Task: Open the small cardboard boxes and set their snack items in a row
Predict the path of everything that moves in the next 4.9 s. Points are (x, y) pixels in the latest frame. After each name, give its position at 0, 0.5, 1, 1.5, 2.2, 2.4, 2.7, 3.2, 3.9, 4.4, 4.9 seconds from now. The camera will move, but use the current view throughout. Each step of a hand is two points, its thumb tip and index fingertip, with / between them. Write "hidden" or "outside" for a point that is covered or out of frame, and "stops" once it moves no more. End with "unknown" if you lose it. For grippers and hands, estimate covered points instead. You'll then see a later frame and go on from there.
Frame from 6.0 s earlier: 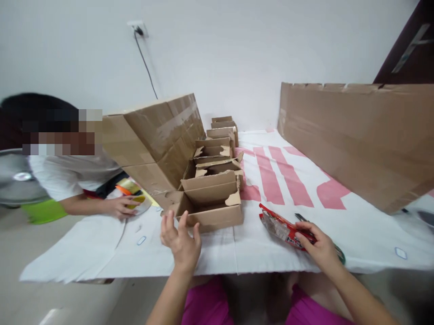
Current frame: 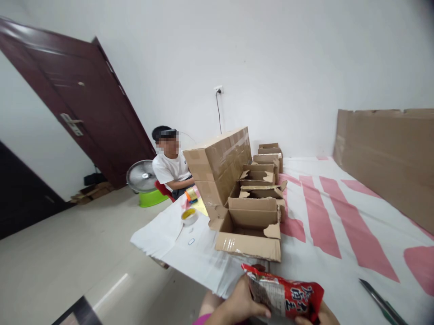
red snack packet: (285, 296) (283, 295) (283, 295) (259, 266) (249, 264) stops
left hand: outside/(268, 274) (273, 322)/(269, 273) outside/(272, 283) (251, 281)/(247, 258) (229, 241)/(229, 232) (234, 223)/(235, 216) (237, 219)/(240, 215) (240, 222)/(249, 216) (245, 238)/(244, 209) (243, 239)/(244, 213) (239, 241)/(243, 216)

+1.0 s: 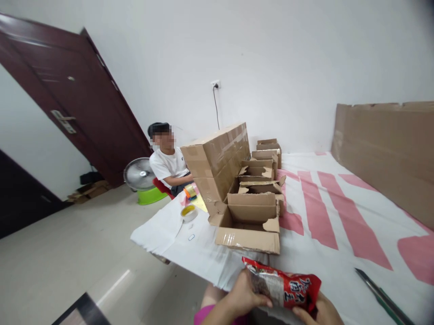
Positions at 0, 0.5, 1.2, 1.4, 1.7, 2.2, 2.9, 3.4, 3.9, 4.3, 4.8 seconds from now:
red snack packet: (282, 286) (258, 260) (248, 258) stops
left hand: (276, 314)/(271, 275) (250, 273)/(247, 252) (228, 236)/(229, 227) (233, 218)/(234, 211) (236, 214)/(239, 211) (240, 217)/(248, 211) (244, 232)/(244, 204) (242, 234)/(243, 209) (238, 236)/(242, 211) (237, 232)/(242, 217) (240, 226)/(241, 219)

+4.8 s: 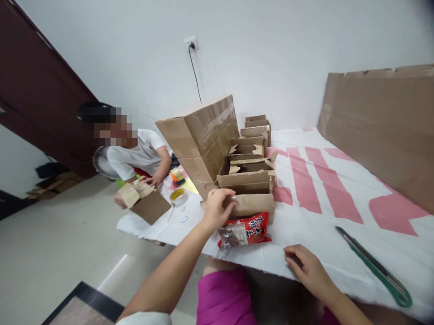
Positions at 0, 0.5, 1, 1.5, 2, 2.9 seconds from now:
left hand: (234, 203)/(234, 196) (245, 243)/(247, 230) (244, 240)/(248, 229) stops

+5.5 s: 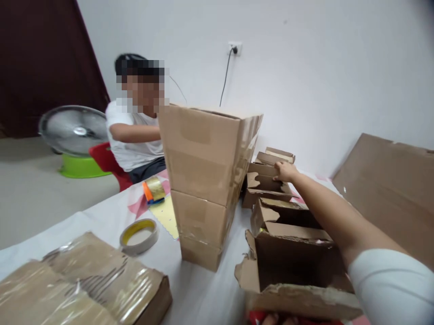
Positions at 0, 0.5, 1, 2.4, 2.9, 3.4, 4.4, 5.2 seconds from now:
red snack packet: hidden hidden (285, 293) (256, 241) (260, 241) stops
open small cardboard box: (302, 278) (302, 278) (295, 254) (269, 211) stops
open small cardboard box: (269, 183) (275, 186) (274, 182) (271, 169) stops
small cardboard box with shiny tape: (85, 289) (85, 289) (85, 289) (85, 289) (85, 289) (85, 289) (85, 289) outside
right hand: (274, 178)/(276, 167) (275, 175)/(277, 172) (279, 171)/(279, 164) (281, 253)/(268, 236) outside outside outside outside

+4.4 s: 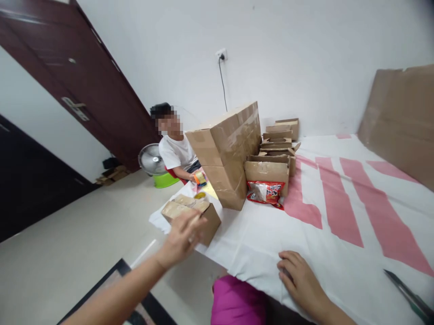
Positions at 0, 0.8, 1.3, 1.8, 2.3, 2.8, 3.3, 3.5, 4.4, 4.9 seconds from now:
small cardboard box with shiny tape: (192, 218) (253, 245) (318, 273) (317, 277) (322, 279) (311, 273) (319, 278) stops
green utility knife: (411, 296) (411, 296) (411, 296) (430, 320) (422, 277) (308, 254) (332, 266) (331, 265) (399, 297) (347, 273)
right hand: (282, 272)/(278, 270) (284, 278)/(281, 251) outside/(377, 290) (421, 316)/(428, 303) (420, 286)/(414, 262) (319, 264)/(305, 254) (352, 278)/(334, 268) (341, 275)/(324, 264) (430, 314)/(382, 296) (368, 281)/(344, 273)

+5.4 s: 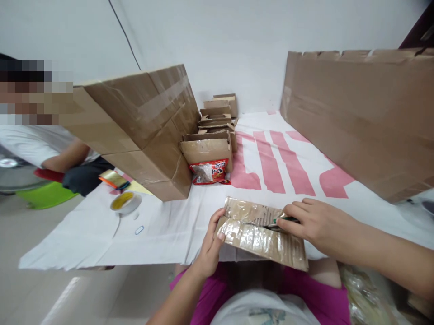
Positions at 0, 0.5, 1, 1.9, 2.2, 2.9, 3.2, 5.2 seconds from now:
small cardboard box with shiny tape: (262, 232) (262, 232) (263, 228) (262, 218) (262, 219) (256, 220) (256, 219) (262, 218)
green utility knife: (285, 222) (279, 221) (306, 222) (315, 208) (318, 218) hidden hidden (321, 223)
left hand: (221, 231)/(223, 211) (222, 231)/(223, 211) (224, 235)/(223, 211) (236, 234)/(227, 210) (236, 236)/(227, 212) (236, 238)/(227, 214) (236, 236)/(228, 214) (233, 231)/(235, 216)
right hand: (296, 225)/(283, 226) (285, 225)/(273, 224) (320, 220)/(302, 223) (317, 209)/(308, 200) (311, 209)/(307, 204) (264, 211)/(262, 214) (264, 208)/(263, 212) (308, 304)/(301, 298)

